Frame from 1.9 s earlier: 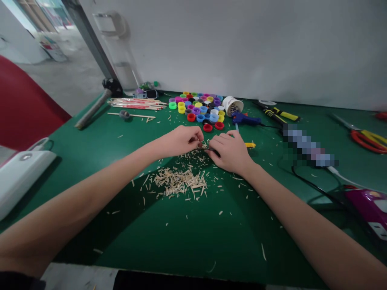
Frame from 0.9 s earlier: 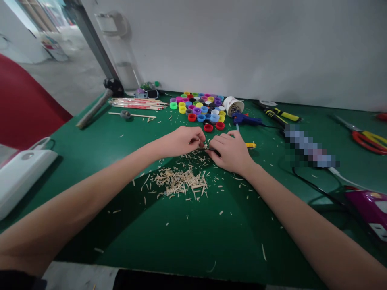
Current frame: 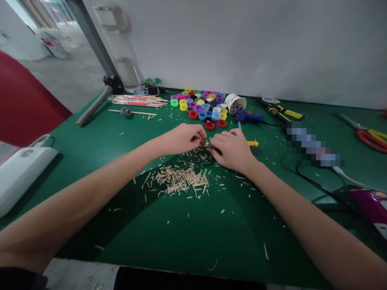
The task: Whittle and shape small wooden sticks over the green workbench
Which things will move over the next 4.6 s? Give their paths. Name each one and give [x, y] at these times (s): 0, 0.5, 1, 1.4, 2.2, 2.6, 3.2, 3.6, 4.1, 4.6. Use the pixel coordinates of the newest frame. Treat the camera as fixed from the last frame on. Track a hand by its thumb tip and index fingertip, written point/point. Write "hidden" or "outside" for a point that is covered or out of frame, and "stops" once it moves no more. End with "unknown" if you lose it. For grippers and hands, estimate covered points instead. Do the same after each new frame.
short wooden stick: [206, 143] [207, 144] [205, 143] [205, 144] [203, 140] [194, 157] [195, 158] [194, 157] [192, 153] [194, 159]
left hand: [199, 141]/[204, 141] [199, 142]/[205, 143] [199, 140]/[204, 143] [198, 142]/[203, 144] [200, 135]/[196, 134] [190, 156]/[186, 155] [188, 154]/[184, 155] [187, 154]/[184, 154] [184, 148]/[180, 151] [188, 157]/[184, 158]
right hand: [211, 147]/[213, 148] [211, 148]/[215, 150] [211, 147]/[214, 149] [211, 147]/[215, 149] [209, 153]/[205, 143] [201, 163]/[200, 164] [203, 167]/[200, 167] [202, 164]/[202, 167] [202, 163]/[202, 168] [203, 164]/[199, 169]

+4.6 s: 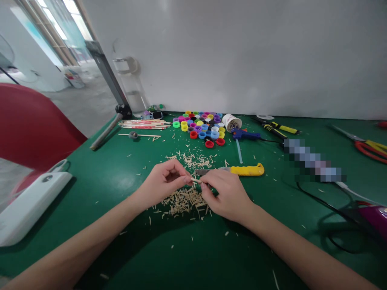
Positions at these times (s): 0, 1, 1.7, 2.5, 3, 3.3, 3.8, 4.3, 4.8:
yellow utility knife: [233, 171] [233, 171] [233, 171] [233, 171] [233, 171] [231, 170] [230, 182] [219, 192] [216, 193]
short wooden stick: [195, 180] [199, 182] [202, 185] [197, 178] [197, 180] [196, 179] [204, 190] [203, 188] [200, 189]
left hand: [190, 179]/[186, 179] [193, 185]/[191, 186] [194, 187]/[193, 188] [190, 179]/[187, 177] [198, 189]/[200, 192] [199, 190]/[196, 190] [211, 199]/[205, 200] [206, 195]/[208, 207] [201, 199]/[202, 211]
right hand: [204, 185]/[201, 189] [209, 185]/[212, 191] [214, 184]/[220, 192] [207, 184]/[204, 182] [208, 177]/[203, 169] [217, 173]/[219, 170] [225, 188]/[223, 168] [210, 199]/[220, 193] [207, 201]/[218, 194]

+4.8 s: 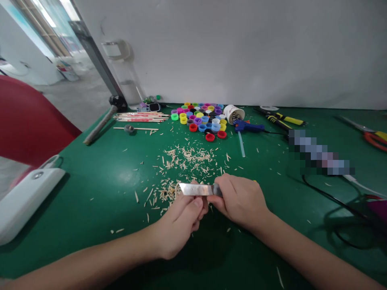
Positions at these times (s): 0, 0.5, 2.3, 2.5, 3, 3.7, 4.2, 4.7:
yellow utility knife: [218, 189] [217, 187] [218, 192] [217, 193] [215, 189] [213, 187] [241, 161] [233, 167]
short wooden stick: [200, 185] [199, 183] [197, 187] [197, 187] [195, 183] [199, 192] [202, 200] [195, 194]
left hand: [202, 196]/[203, 208] [201, 192]/[203, 208] [203, 196]/[203, 206] [205, 196]/[202, 209] [202, 191]/[196, 209] [203, 180]/[198, 205] [215, 214]/[200, 228] [201, 192]/[191, 212]
right hand: [209, 198]/[220, 190] [207, 194]/[219, 190] [209, 199]/[220, 194] [210, 198]/[219, 193] [207, 192]/[217, 190] [205, 190]/[217, 190] [237, 160]/[242, 166] [228, 171]/[226, 161]

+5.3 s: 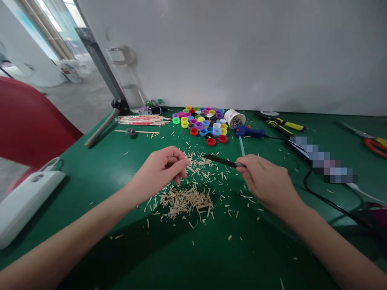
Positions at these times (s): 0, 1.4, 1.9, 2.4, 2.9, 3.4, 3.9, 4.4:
yellow utility knife: [238, 165] [235, 176] [238, 167] [233, 170] [231, 169] [227, 166] stops
short wooden stick: [187, 164] [204, 173] [203, 164] [197, 163] [201, 163] [205, 163] stops
left hand: [188, 163]/[185, 167] [206, 172]/[199, 176] [202, 164]/[191, 167] [195, 162]/[190, 164] [198, 164]/[198, 166] [204, 165]/[204, 166] [202, 163]/[201, 164] [203, 167]/[202, 168]
right hand: [239, 167]/[237, 166] [220, 189]/[227, 185] [231, 171]/[235, 164] [228, 172]/[231, 170] [221, 176]/[224, 171] [216, 171]/[219, 167] [215, 171]/[220, 168] [215, 170]/[221, 170]

